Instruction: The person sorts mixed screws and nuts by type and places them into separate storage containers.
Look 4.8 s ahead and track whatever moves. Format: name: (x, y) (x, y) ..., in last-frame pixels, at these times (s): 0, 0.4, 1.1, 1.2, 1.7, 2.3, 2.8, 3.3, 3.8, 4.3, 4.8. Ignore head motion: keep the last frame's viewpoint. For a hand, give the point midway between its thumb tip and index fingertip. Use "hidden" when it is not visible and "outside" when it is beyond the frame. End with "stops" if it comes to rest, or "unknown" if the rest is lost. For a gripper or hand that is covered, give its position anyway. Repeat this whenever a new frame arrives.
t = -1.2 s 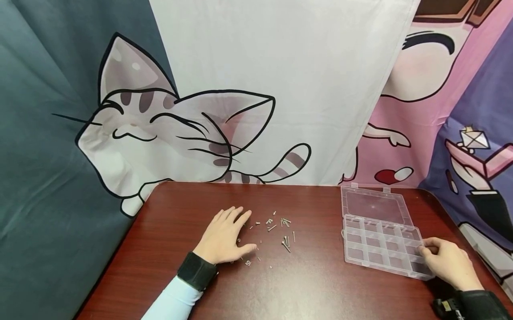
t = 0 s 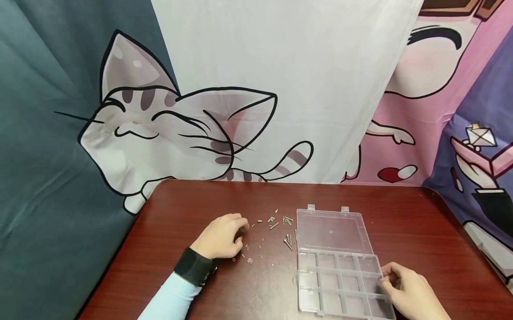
left hand: (236, 235) (231, 237) (226, 238) (225, 238) (232, 238) (273, 245) (298, 263) (299, 269) stops
right hand: (375, 279) (368, 284) (358, 252) (357, 253) (358, 249) (357, 244) (356, 244) (356, 245) (361, 250) (363, 262) (363, 262)

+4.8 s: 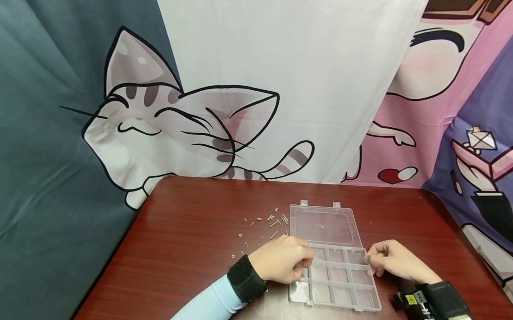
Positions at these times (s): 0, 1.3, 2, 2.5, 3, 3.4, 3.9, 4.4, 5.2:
left hand: (295, 267) (238, 234) (234, 235) (254, 238) (291, 247) (301, 255) (307, 259) (303, 257) (240, 251)

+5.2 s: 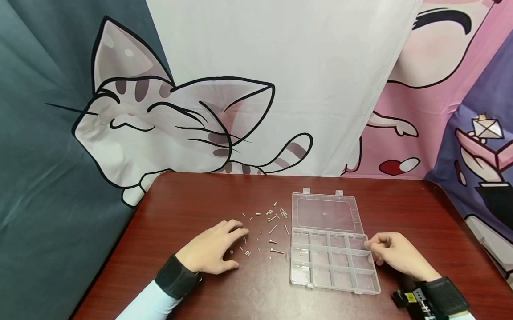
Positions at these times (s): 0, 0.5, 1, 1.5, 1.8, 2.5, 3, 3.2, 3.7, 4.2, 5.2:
left hand: (238, 248) (230, 253) (226, 252) (234, 244) (256, 242) (298, 249) (311, 257) (314, 263) (276, 248) (250, 251) (242, 252)

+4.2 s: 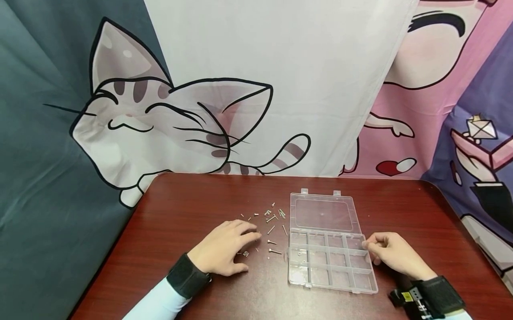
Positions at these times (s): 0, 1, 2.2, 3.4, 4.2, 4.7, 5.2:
left hand: (249, 252) (241, 252) (252, 248) (296, 251) (304, 251) (275, 222) (254, 213)

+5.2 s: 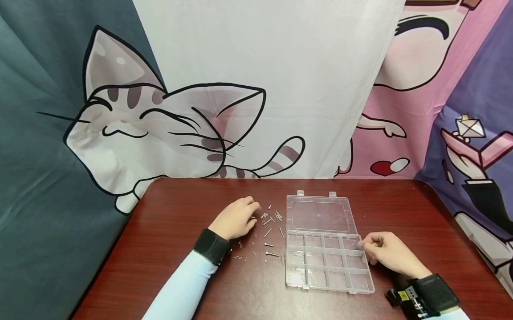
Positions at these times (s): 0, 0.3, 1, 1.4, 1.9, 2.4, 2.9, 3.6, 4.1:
left hand: (250, 216) (248, 218) (246, 218) (255, 217) (275, 224) (284, 231) (306, 239) (292, 226) (276, 210)

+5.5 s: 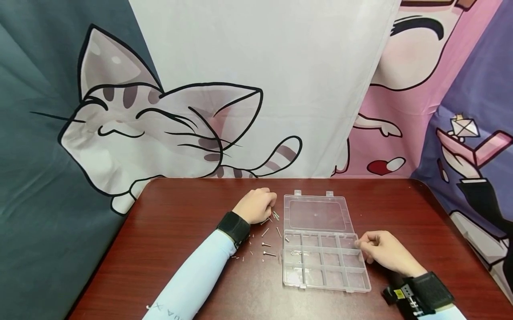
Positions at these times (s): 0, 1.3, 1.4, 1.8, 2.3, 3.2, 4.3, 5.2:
left hand: (263, 206) (289, 231) (289, 232) (290, 233) (304, 242) (266, 214) (251, 216) (270, 217)

